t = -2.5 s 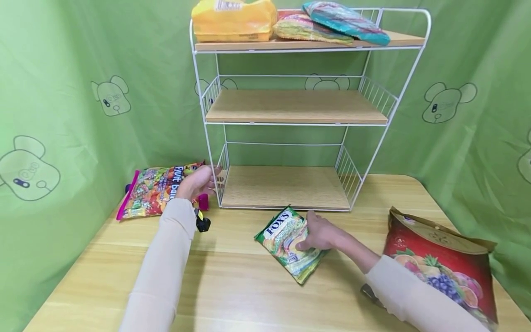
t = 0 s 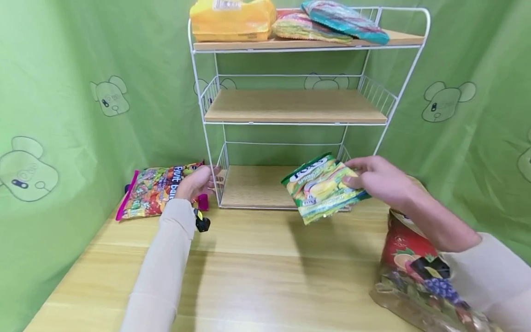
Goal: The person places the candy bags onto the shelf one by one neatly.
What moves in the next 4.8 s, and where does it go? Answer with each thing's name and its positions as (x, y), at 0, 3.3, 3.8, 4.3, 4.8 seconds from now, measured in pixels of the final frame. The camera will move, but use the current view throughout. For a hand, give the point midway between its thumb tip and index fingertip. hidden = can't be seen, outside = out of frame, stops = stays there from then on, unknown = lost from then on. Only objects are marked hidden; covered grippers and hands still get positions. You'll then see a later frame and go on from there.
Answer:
green Fox's candy bag: (323, 187) (386, 20) (382, 17) (378, 16) (374, 13)
right hand: (354, 172) (442, 22) (414, 43) (400, 44) (397, 42)

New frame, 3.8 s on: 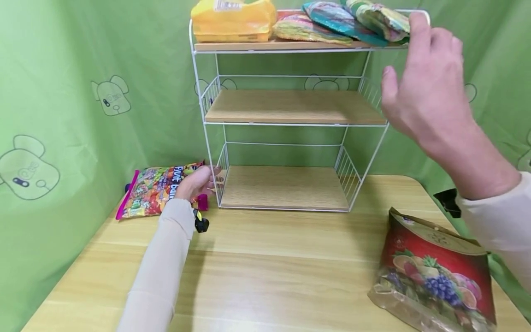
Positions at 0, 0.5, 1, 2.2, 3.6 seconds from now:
green Fox's candy bag: (382, 19) (379, 18) (375, 15) (368, 14) (383, 20)
right hand: (414, 44) (400, 46) (397, 44) (390, 44) (427, 57)

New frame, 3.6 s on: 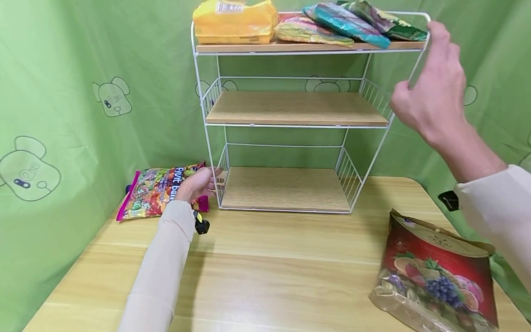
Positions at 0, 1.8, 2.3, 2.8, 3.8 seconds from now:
red and gold mixed fruit candy bag: (435, 277) hidden hidden (414, 277) (323, 270)

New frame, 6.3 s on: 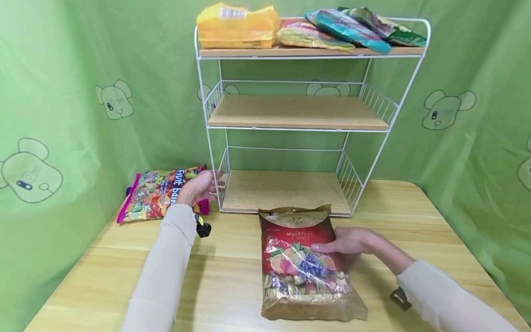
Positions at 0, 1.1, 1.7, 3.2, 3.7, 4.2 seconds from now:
red and gold mixed fruit candy bag: (304, 263) (305, 262) (305, 259) (300, 255) (300, 247) (306, 232)
right hand: (334, 248) (331, 236) (328, 250) (322, 239) (322, 220) (338, 202)

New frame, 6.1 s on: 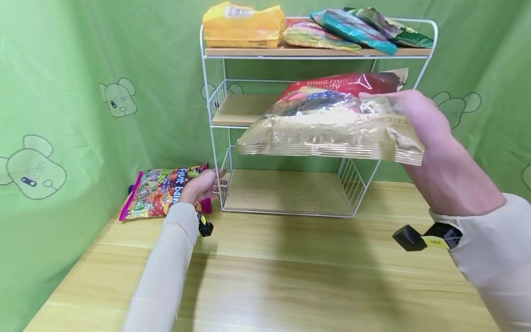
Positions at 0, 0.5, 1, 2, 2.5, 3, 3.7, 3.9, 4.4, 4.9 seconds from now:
red and gold mixed fruit candy bag: (317, 132) (311, 120) (305, 109) (306, 110) (303, 109) (302, 110) (293, 111) (282, 110) (261, 109) (258, 109)

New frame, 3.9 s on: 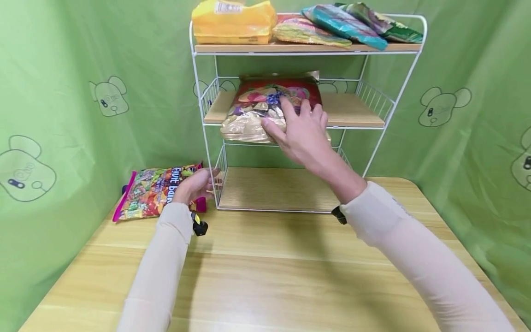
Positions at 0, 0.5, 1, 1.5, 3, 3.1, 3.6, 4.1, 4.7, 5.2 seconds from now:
red and gold mixed fruit candy bag: (275, 108) (255, 107) stops
right hand: (285, 107) (265, 107) unknown

